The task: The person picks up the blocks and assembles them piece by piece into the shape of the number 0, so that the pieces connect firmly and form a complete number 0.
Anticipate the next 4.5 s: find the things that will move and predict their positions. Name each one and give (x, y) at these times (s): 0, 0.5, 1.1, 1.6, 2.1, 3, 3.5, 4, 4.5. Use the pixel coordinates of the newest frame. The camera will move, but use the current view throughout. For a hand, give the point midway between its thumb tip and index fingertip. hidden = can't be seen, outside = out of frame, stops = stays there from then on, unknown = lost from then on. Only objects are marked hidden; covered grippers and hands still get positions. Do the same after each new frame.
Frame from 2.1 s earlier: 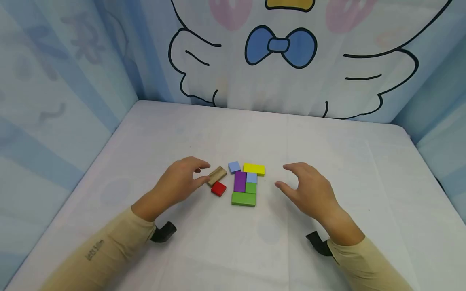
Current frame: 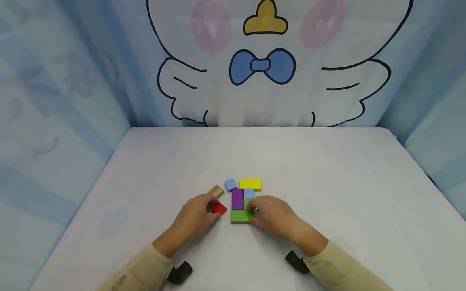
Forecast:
small red square block: (219, 209) (220, 209) (220, 211) (220, 214) (219, 217) (219, 222) stops
long green rectangular block: (242, 217) (242, 217) (241, 224) (238, 227) (236, 230) (235, 234) stops
left hand: (220, 210) (221, 209) (220, 211) (221, 214) (221, 217) (221, 224) stops
right hand: (250, 215) (251, 215) (249, 221) (247, 225) (245, 229) (244, 233) stops

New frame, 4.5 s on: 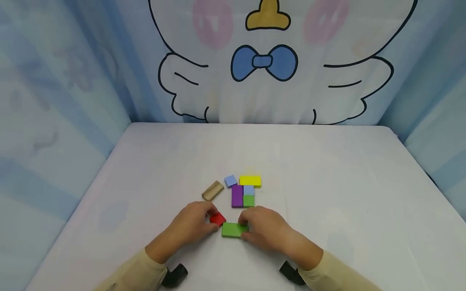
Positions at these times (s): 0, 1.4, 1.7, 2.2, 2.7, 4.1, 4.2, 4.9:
right hand: (241, 230) (243, 229) (243, 229) (243, 229) (243, 229) (252, 206) stops

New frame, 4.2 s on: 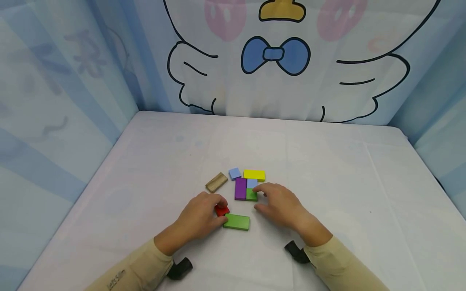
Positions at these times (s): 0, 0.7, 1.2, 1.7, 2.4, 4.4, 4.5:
small green square block: (252, 195) (252, 195) (253, 199) (255, 202) (256, 203) (255, 209) (255, 209)
right hand: (256, 198) (256, 196) (257, 198) (258, 200) (259, 202) (258, 209) unknown

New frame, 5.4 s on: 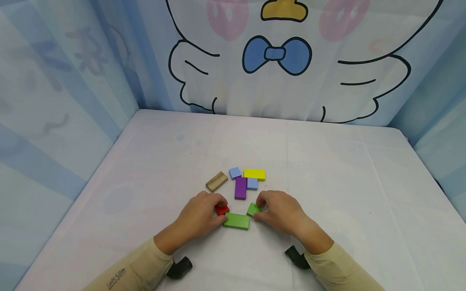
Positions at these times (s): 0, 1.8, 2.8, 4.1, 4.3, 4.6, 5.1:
right hand: (257, 212) (255, 212) (260, 192) (263, 173) (263, 172) (263, 173) (265, 178)

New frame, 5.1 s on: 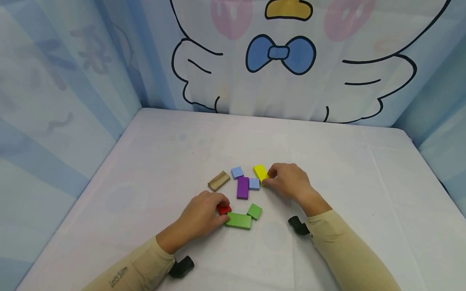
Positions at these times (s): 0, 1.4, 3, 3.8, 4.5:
yellow rectangular block: (261, 174) (263, 175) (270, 183) (262, 185) (254, 187)
purple rectangular block: (242, 188) (242, 188) (242, 188) (237, 188) (232, 189)
small light blue square block: (254, 184) (254, 184) (254, 184) (248, 184) (243, 185)

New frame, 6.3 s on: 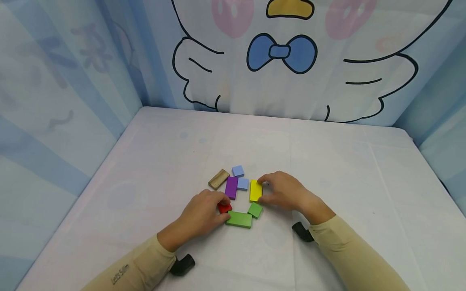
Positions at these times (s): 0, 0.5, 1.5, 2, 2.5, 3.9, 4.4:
right hand: (260, 191) (260, 191) (262, 191) (262, 191) (262, 187) (243, 181) (244, 179)

